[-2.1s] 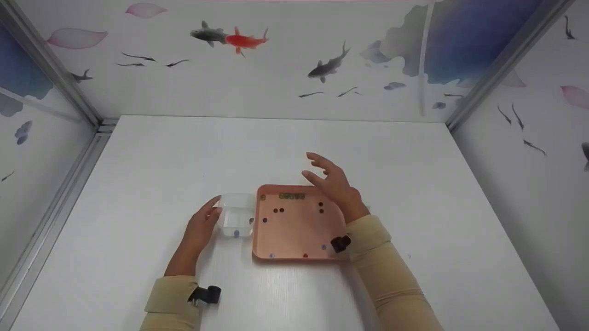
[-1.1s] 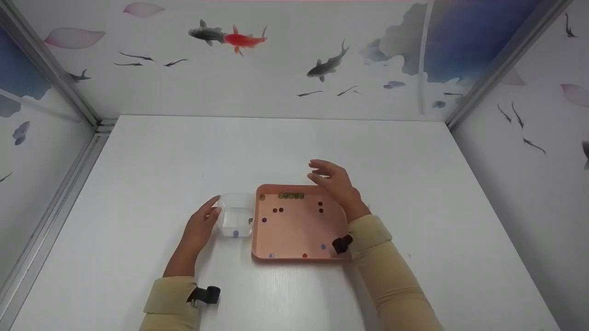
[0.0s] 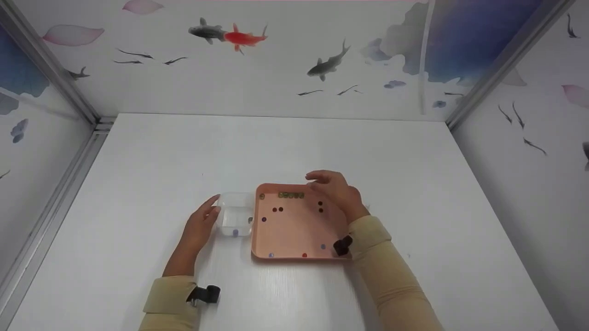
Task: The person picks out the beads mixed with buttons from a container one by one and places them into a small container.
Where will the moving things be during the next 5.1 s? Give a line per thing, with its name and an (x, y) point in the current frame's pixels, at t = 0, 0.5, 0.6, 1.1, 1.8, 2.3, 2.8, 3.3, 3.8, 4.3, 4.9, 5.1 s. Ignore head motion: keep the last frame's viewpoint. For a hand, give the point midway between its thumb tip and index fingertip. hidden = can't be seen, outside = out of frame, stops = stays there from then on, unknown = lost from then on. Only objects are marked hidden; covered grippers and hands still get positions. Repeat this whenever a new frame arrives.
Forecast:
right hand: (311, 181) (310, 186) (310, 188) (309, 192) (307, 197) (305, 198) (308, 196) (304, 195) (307, 195) (307, 194) stops

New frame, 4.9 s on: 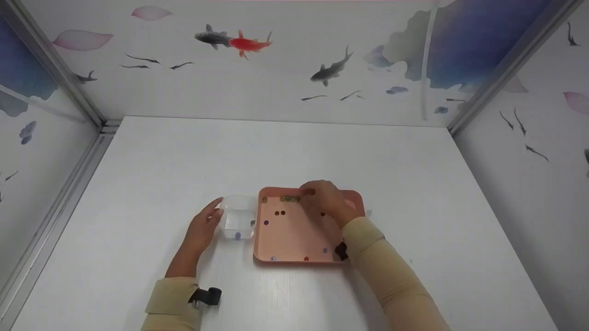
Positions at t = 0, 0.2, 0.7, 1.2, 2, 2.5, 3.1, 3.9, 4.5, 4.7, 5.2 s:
green glass bead: (301, 194) (301, 192) (301, 188) (301, 185) (299, 181) (295, 180) (287, 180) (273, 186) (260, 193) (256, 196) (249, 201)
right hand: (308, 195) (307, 194) (306, 189) (306, 184) (304, 179) (300, 178) (293, 179) (278, 186) (266, 192) (261, 194) (253, 201)

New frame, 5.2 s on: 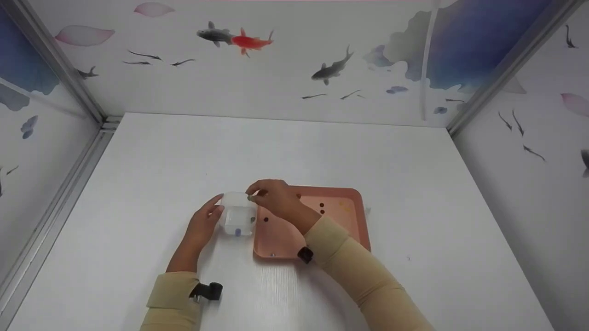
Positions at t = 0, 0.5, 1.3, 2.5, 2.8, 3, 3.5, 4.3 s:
green glass bead: (249, 198) (245, 204) (241, 214) (241, 224) stops
right hand: (253, 198) (249, 204) (245, 214) (245, 217) (245, 213) (244, 209) (249, 200) (268, 185)

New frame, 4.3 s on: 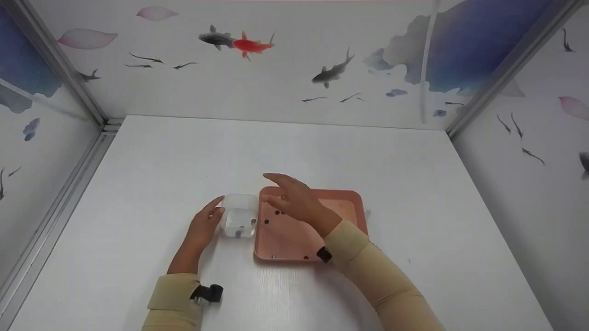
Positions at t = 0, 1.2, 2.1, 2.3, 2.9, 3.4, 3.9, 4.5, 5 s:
right hand: (269, 188) (294, 177) (305, 176) (306, 177) (306, 180) (306, 183) (305, 186) (304, 191) (304, 195)

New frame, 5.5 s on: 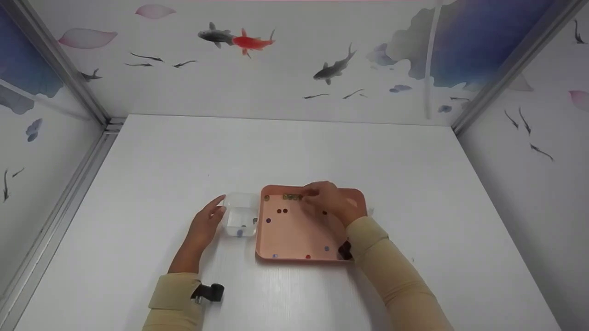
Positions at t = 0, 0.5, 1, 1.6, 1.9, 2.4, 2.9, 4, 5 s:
right hand: (306, 197) (306, 198) (307, 199) (303, 198) (305, 196) (303, 196) (303, 198) (304, 193) (304, 184)

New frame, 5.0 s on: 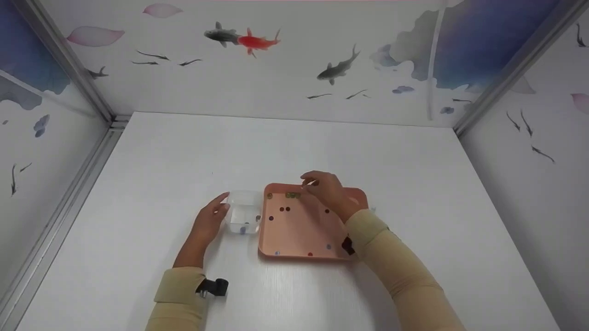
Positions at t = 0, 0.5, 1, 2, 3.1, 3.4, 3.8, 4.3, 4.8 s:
green glass bead: (303, 187) (299, 184) (294, 183) (279, 184) (259, 191) (253, 196) (249, 200) (246, 204) (243, 208)
right hand: (307, 183) (302, 181) (299, 180) (283, 182) (262, 189) (257, 194) (252, 199) (250, 203) (247, 206)

